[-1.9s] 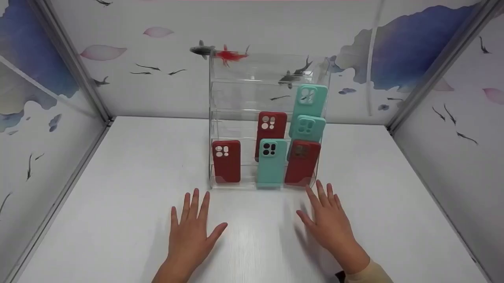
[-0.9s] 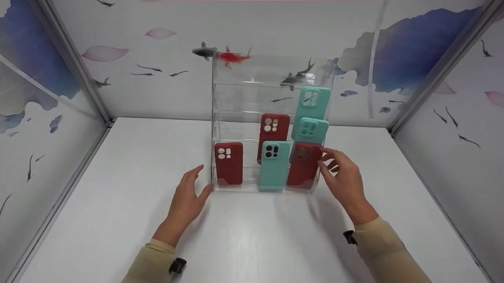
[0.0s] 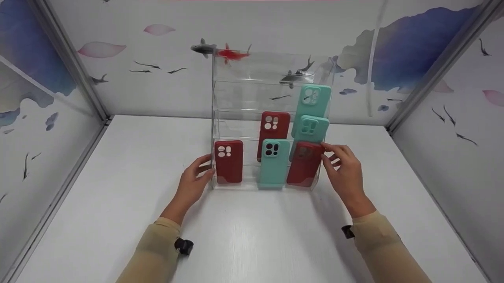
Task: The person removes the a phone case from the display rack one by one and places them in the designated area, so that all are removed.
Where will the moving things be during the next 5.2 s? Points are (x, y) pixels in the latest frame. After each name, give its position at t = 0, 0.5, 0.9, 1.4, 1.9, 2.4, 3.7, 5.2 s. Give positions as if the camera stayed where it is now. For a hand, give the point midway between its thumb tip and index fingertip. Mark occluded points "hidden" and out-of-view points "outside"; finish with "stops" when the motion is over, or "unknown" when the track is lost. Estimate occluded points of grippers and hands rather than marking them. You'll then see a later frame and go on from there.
red phone case: (305, 164) (304, 165) (302, 164) (293, 166) (254, 199) (228, 237) (223, 236) (223, 238)
right hand: (325, 150) (325, 151) (321, 153) (312, 156) (276, 184) (248, 208) (239, 208) (280, 147)

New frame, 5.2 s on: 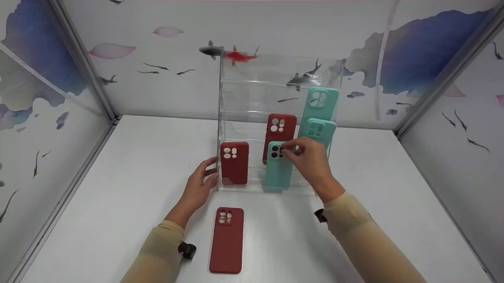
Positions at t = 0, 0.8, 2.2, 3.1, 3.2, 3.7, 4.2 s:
turquoise phone case: (279, 166) (278, 165) (275, 164) (262, 225) (261, 229) (259, 237) (258, 239)
right hand: (286, 150) (294, 146) (294, 150) (274, 195) (273, 198) (269, 207) (269, 209)

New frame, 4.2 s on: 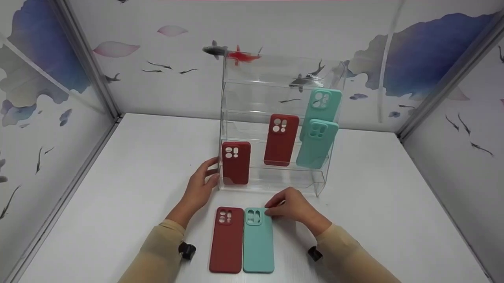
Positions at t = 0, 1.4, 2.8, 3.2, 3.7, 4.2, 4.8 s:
red phone case: (236, 163) (236, 163) (244, 163) (257, 165) (276, 194) (292, 217) (289, 237)
right hand: (269, 210) (261, 160) (259, 151) (273, 154) (292, 176) (309, 193) (301, 207)

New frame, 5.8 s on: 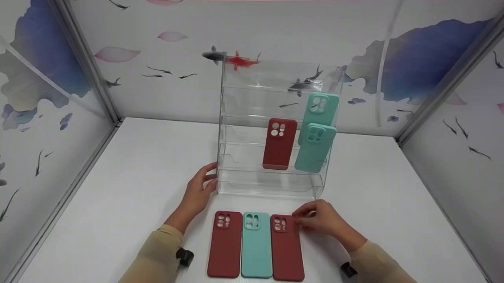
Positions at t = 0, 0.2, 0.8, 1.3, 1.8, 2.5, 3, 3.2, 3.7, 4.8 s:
turquoise phone case: (315, 148) (315, 148) (315, 148) (315, 148) (316, 149) (319, 140) (314, 152) (313, 166) (316, 201) (317, 245)
right hand: (297, 218) (298, 215) (328, 154) (335, 134) (338, 135) (344, 131) (340, 138) (337, 149) (334, 178) (324, 216)

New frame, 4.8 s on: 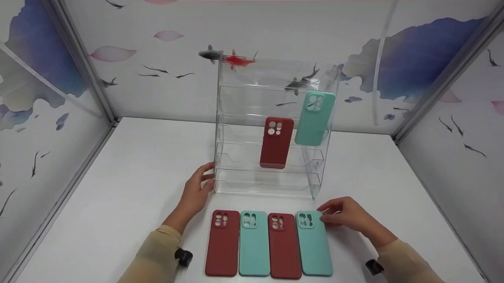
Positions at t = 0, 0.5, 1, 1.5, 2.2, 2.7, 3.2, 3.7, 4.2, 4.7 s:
red phone case: (276, 142) (276, 142) (276, 142) (276, 142) (276, 142) (277, 143) (279, 142) (288, 139) (307, 164) (331, 196)
right hand: (321, 214) (321, 217) (320, 211) (310, 168) (301, 127) (294, 125) (299, 126) (312, 124) (329, 143) (344, 171)

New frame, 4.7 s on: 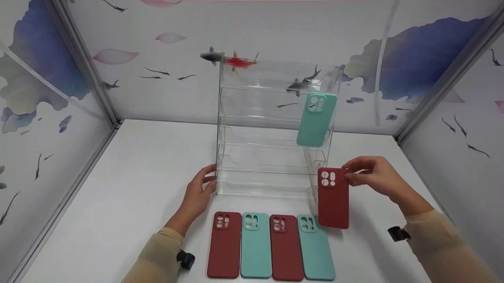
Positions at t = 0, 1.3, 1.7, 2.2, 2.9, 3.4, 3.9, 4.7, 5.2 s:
red phone case: (333, 197) (345, 248) stops
turquoise phone case: (317, 119) (317, 119) (317, 119) (317, 119) (317, 119) (319, 120) (318, 121) (347, 108) (374, 137)
right hand: (346, 172) (351, 218) (351, 219) (352, 172) (346, 112) (338, 98) (338, 102) (377, 96) (401, 117)

